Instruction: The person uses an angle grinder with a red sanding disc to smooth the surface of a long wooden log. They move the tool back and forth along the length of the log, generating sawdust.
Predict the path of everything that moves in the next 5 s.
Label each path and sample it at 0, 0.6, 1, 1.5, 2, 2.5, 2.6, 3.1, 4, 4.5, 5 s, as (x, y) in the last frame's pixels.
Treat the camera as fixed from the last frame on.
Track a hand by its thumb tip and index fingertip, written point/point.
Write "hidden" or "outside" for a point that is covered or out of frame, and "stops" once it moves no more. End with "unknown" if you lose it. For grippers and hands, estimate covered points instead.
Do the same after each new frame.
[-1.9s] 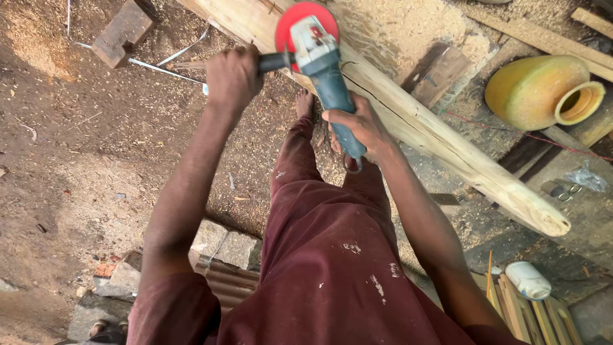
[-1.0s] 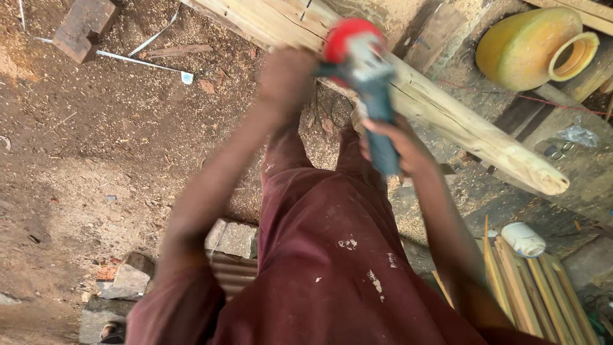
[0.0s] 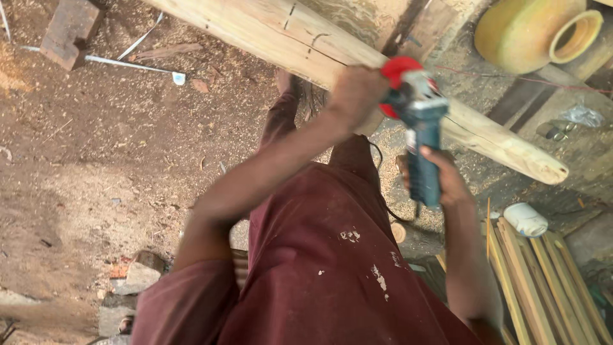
angle grinder with red sanding disc: (420, 116) (284, 44) (361, 110) (323, 75) (400, 120) (430, 117) (391, 94) (353, 83) (326, 57) (496, 168) (377, 102)
left hand: (366, 94)/(371, 94) (202, 40)/(197, 38) (296, 108)/(294, 107) (263, 72)/(258, 78) (337, 115)/(332, 114) (377, 100)/(379, 101) (326, 87)/(330, 85) (286, 75)/(277, 70) (247, 26)/(242, 17) (447, 133)/(448, 127) (304, 63)/(306, 55)
right hand: (423, 150)/(410, 151) (290, 77)/(293, 88) (361, 149)/(361, 142) (327, 117)/(327, 109) (401, 159)/(395, 152) (428, 148)/(418, 150) (394, 127)/(385, 131) (369, 123)/(356, 125) (355, 83)/(334, 98) (506, 191)/(487, 188) (400, 137)/(380, 138)

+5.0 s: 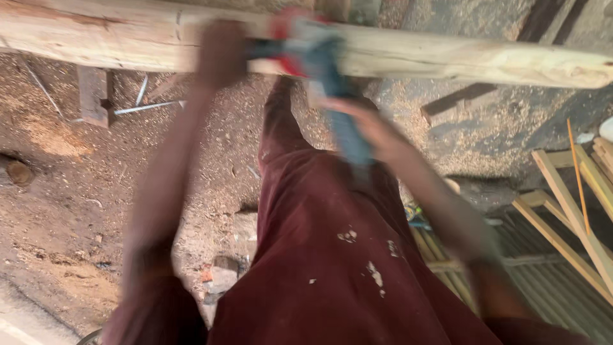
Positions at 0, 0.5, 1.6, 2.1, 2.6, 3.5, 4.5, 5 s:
angle grinder with red sanding disc: (322, 69) (423, 90) (417, 73) (431, 77) (493, 56) (339, 77) (253, 72) (575, 116)
left hand: (243, 57)/(240, 49) (348, 80)/(345, 76) (316, 60)/(320, 47) unknown
right hand: (336, 106)/(330, 109) (430, 135)/(422, 125) (432, 73)/(410, 84) (448, 87)/(426, 105) (535, 66)/(507, 79) (364, 124)/(353, 113) (286, 117)/(278, 120) (590, 148)/(557, 150)

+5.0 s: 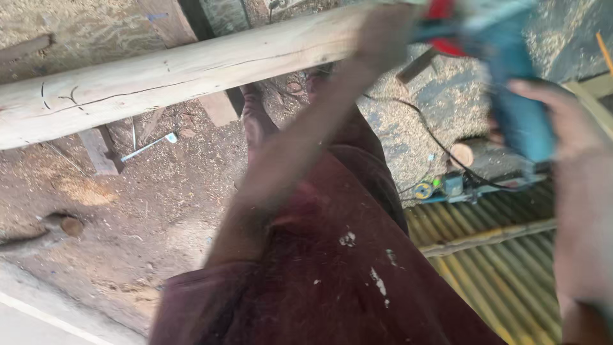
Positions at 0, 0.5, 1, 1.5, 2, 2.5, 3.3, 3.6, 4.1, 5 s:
angle grinder with red sanding disc: (500, 46) (237, 89) (308, 48) (380, 59) (219, 93) (511, 29) (375, 16) (534, 35) (204, 51) (377, 54)
left hand: (410, 41)/(405, 23) (183, 103)/(172, 107) (236, 69)/(229, 69) (305, 69)/(305, 70) (178, 117)/(171, 121) (427, 23)/(427, 17) (276, 35)/(273, 26) (423, 10)/(429, 2) (137, 77)/(126, 80) (305, 75)/(303, 71)
right hand: (516, 88)/(491, 95) (254, 136)/(251, 136) (329, 94)/(334, 98) (384, 112)/(383, 106) (249, 137)/(252, 127) (518, 70)/(495, 72) (396, 55)/(381, 69) (551, 41)/(514, 54) (230, 82)/(226, 94) (394, 97)/(386, 83)

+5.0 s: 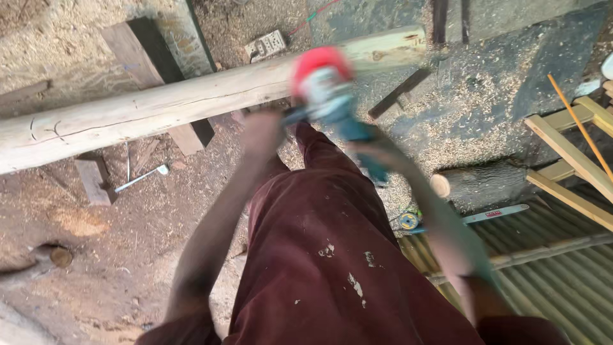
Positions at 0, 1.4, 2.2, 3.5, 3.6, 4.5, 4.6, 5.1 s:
angle grinder with red sanding disc: (335, 108) (228, 130) (297, 133) (187, 150) (225, 139) (228, 149) (223, 148) (485, 70)
left hand: (278, 126)/(277, 123) (199, 151)/(180, 152) (244, 144)/(245, 144) (166, 166)/(160, 175) (194, 157)/(186, 162) (199, 167)/(195, 168) (196, 165)/(190, 171) (403, 73)/(404, 66)
right hand: (346, 146)/(344, 133) (247, 170)/(244, 155) (311, 170)/(310, 150) (213, 181)/(236, 166) (237, 175)/(235, 145) (245, 183)/(251, 168) (244, 180)/(263, 165) (495, 99)/(486, 103)

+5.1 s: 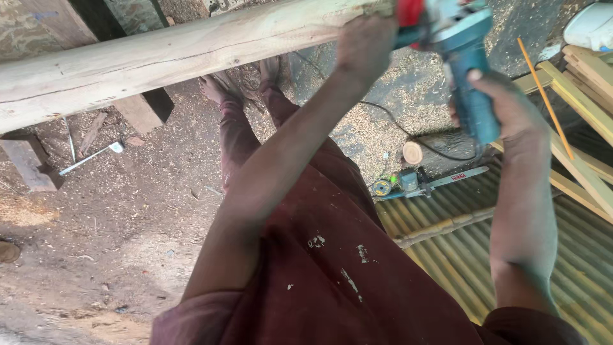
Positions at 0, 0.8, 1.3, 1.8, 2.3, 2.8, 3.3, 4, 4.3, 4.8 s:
angle grinder with red sanding disc: (462, 46) (165, 75) (506, 50) (166, 104) (454, 42) (263, 85) (400, 57) (415, 63) (314, 64) (184, 90)
left hand: (378, 42)/(380, 34) (118, 105)/(104, 90) (430, 28)/(430, 12) (132, 113)/(132, 130) (379, 49)/(379, 50) (214, 107)/(221, 103) (323, 82)/(324, 73) (335, 63)/(331, 58) (246, 81)/(242, 79) (142, 114)/(134, 112)
right hand: (470, 76)/(458, 82) (186, 112)/(199, 107) (513, 77)/(488, 86) (192, 145)/(197, 119) (446, 89)/(450, 72) (297, 128)/(287, 93) (409, 102)/(418, 74) (413, 107)/(416, 94) (319, 110)/(322, 100) (193, 135)/(205, 126)

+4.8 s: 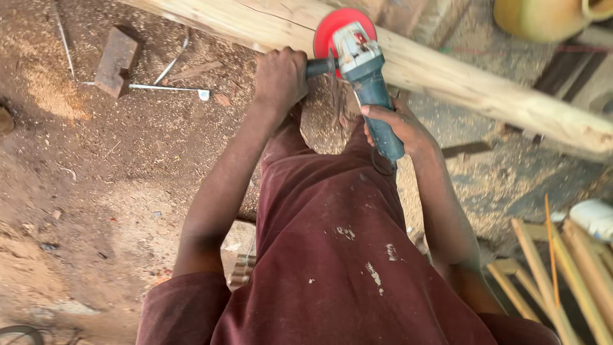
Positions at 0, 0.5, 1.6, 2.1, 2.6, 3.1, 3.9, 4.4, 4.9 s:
angle grinder with red sanding disc: (364, 75) (293, 56) (259, 67) (425, 107) (302, 52) (493, 138) (452, 117) (441, 111) (409, 84)
left hand: (298, 70)/(292, 64) (241, 63)/(233, 67) (214, 82)/(213, 80) (366, 100)/(362, 103) (243, 62)/(236, 61) (432, 124)/(433, 121) (389, 95)/(389, 91) (370, 87)/(371, 88) (338, 75)/(334, 68)
right hand: (364, 109)/(364, 108) (293, 94)/(299, 89) (262, 107)/(276, 92) (412, 142)/(414, 138) (307, 93)/(314, 73) (480, 168)/(474, 160) (459, 154)/(452, 150) (447, 142)/(430, 148) (442, 130)/(413, 124)

